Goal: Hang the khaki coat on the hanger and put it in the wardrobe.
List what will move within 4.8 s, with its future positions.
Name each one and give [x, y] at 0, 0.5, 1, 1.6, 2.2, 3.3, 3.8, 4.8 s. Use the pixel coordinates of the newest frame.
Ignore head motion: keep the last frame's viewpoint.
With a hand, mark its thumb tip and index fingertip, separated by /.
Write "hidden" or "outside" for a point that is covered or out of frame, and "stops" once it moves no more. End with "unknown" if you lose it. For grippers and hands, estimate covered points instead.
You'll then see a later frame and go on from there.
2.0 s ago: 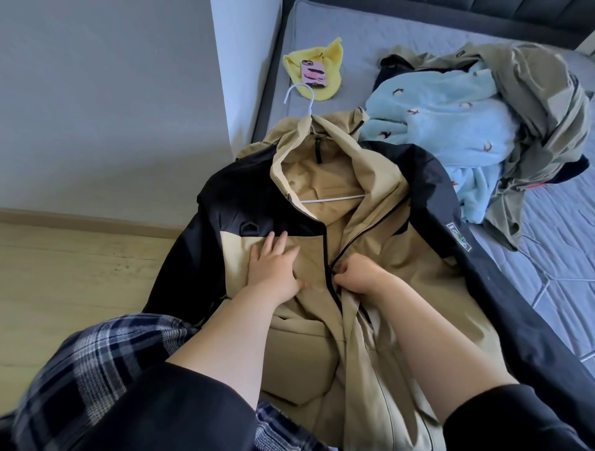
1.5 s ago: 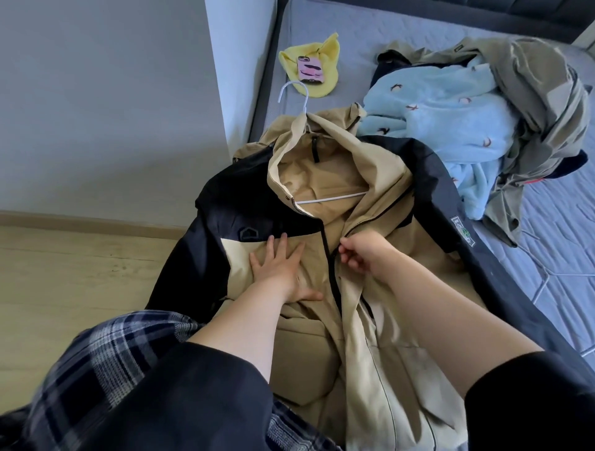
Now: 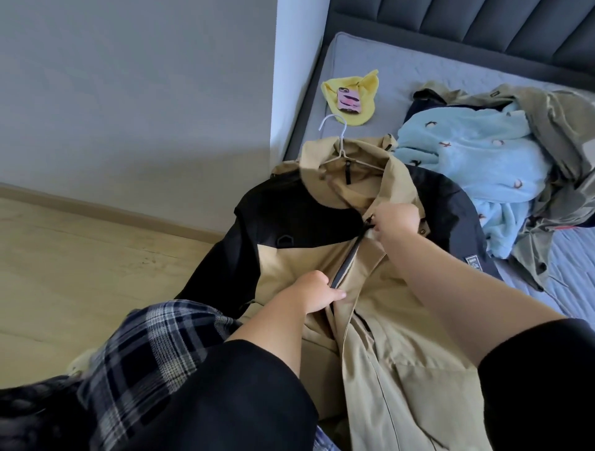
khaki and black jacket: [358, 293] [350, 296] [348, 294] [350, 292] [349, 295] [333, 278] [331, 273] [329, 261]
white wire hanger: [342, 147] [342, 147] [342, 147] [342, 147] [342, 147] [342, 147] [342, 147] [328, 85]
left hand: [342, 287]/[324, 291] [341, 240]/[323, 250] [321, 240]/[311, 250] [337, 211]/[328, 218] [325, 231]/[319, 242] [296, 190]/[285, 169] [320, 191]/[315, 197] [298, 160]/[283, 135]

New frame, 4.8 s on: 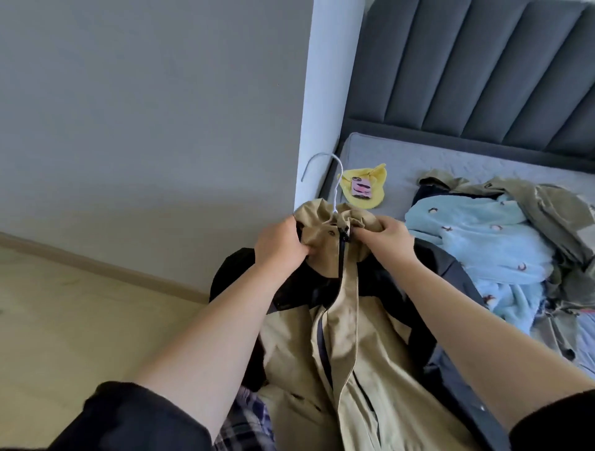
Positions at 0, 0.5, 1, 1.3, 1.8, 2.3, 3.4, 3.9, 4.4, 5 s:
khaki and black jacket: [339, 335] [237, 195] [118, 165] [66, 233] outside outside [6, 238] outside outside hidden
white wire hanger: [337, 191] outside hidden outside hidden hidden outside hidden hidden hidden
left hand: [313, 245]/[301, 225] outside outside outside unknown
right hand: [350, 225]/[361, 232] outside unknown

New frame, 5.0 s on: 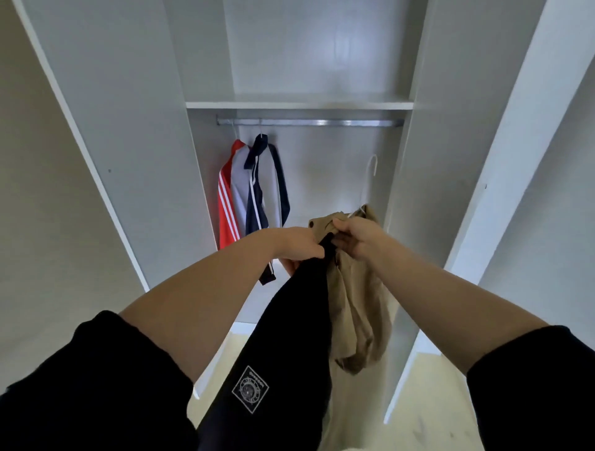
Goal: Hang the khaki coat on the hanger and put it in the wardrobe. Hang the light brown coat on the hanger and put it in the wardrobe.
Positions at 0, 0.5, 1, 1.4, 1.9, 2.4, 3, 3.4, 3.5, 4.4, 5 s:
khaki and black jacket: [311, 321] [304, 275] [292, 224] [291, 229] [290, 232] [286, 209] [286, 209] [286, 209] [286, 209] hidden hidden
white wire hanger: [369, 186] [306, 167] [282, 123] [277, 131] [276, 132] [283, 143] [283, 143] hidden hidden hidden hidden
left hand: [321, 252]/[313, 265] [275, 183]/[272, 190] [272, 146]/[275, 154] [275, 157]/[276, 164] [289, 162]/[286, 151] [335, 195]/[331, 170] [418, 307]/[413, 258] outside outside unknown
right hand: [331, 226]/[331, 223] [303, 182]/[296, 179] [292, 156]/[290, 156] [294, 160]/[293, 162] [310, 159]/[310, 161] [347, 189]/[358, 177] [446, 324]/[479, 301] outside unknown

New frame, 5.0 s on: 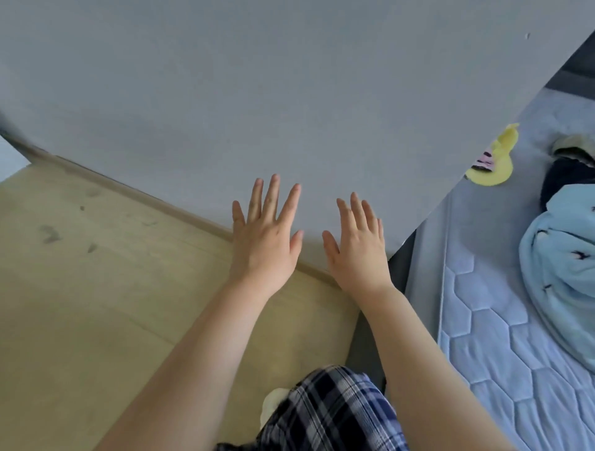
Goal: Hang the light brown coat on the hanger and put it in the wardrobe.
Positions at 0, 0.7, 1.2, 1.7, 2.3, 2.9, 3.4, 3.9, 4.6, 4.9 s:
light brown coat: [575, 147] [575, 147] [575, 147] [575, 147] [575, 147] outside outside [532, 348] [471, 371] [470, 378]
left hand: [300, 227]/[294, 179] [563, 366]/[579, 317] [536, 366]/[529, 322] [551, 331]/[550, 289] outside outside [487, 319]/[506, 321] [455, 341]/[431, 324] [442, 334]/[423, 301] [456, 365]/[442, 334]
right hand: [327, 229]/[342, 197] outside outside outside outside outside [566, 355]/[594, 365] [493, 361]/[490, 351] [488, 378]/[484, 383] [506, 375]/[510, 362]

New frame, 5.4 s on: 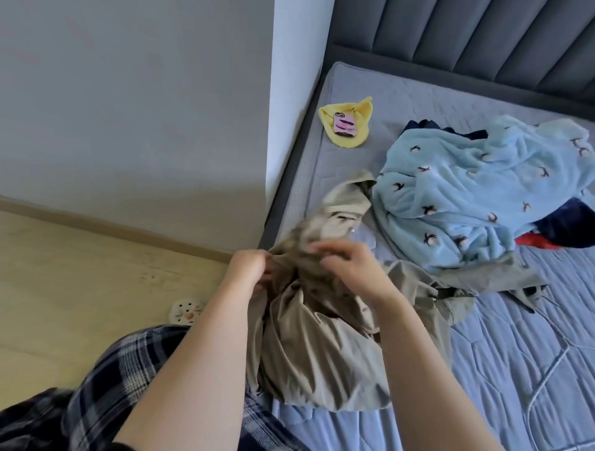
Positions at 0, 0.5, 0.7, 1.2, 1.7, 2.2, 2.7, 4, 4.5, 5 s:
light brown coat: [325, 312] [316, 319] [315, 323] [309, 304] [313, 314] [309, 323] [302, 332] outside outside outside
left hand: [267, 258]/[277, 263] [259, 270]/[263, 254] [243, 261]/[256, 239] [216, 255]/[219, 233] [283, 267]/[292, 263] [283, 272]/[279, 276] [254, 235]/[256, 229] unknown
right hand: [325, 260]/[308, 250] [326, 304]/[334, 316] [322, 302]/[331, 316] [344, 240]/[349, 241] [344, 268]/[332, 249] [316, 258]/[323, 262] [307, 238]/[296, 244] unknown

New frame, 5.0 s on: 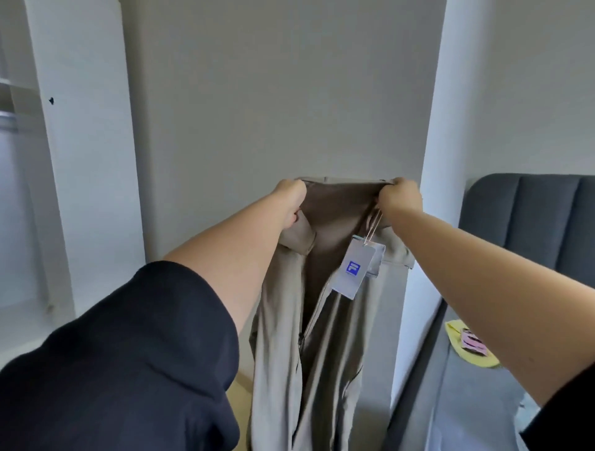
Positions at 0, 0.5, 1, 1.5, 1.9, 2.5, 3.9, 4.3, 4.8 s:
light brown coat: [321, 312] [445, 245] outside [580, 430] outside outside outside outside outside
left hand: [297, 194]/[307, 194] [398, 30]/[377, 12] outside [506, 230]/[506, 233] [488, 293]/[483, 283] outside outside [319, 422]/[309, 399] outside
right hand: [391, 196]/[382, 193] [577, 8]/outside outside outside [531, 310]/[551, 284] outside outside outside outside

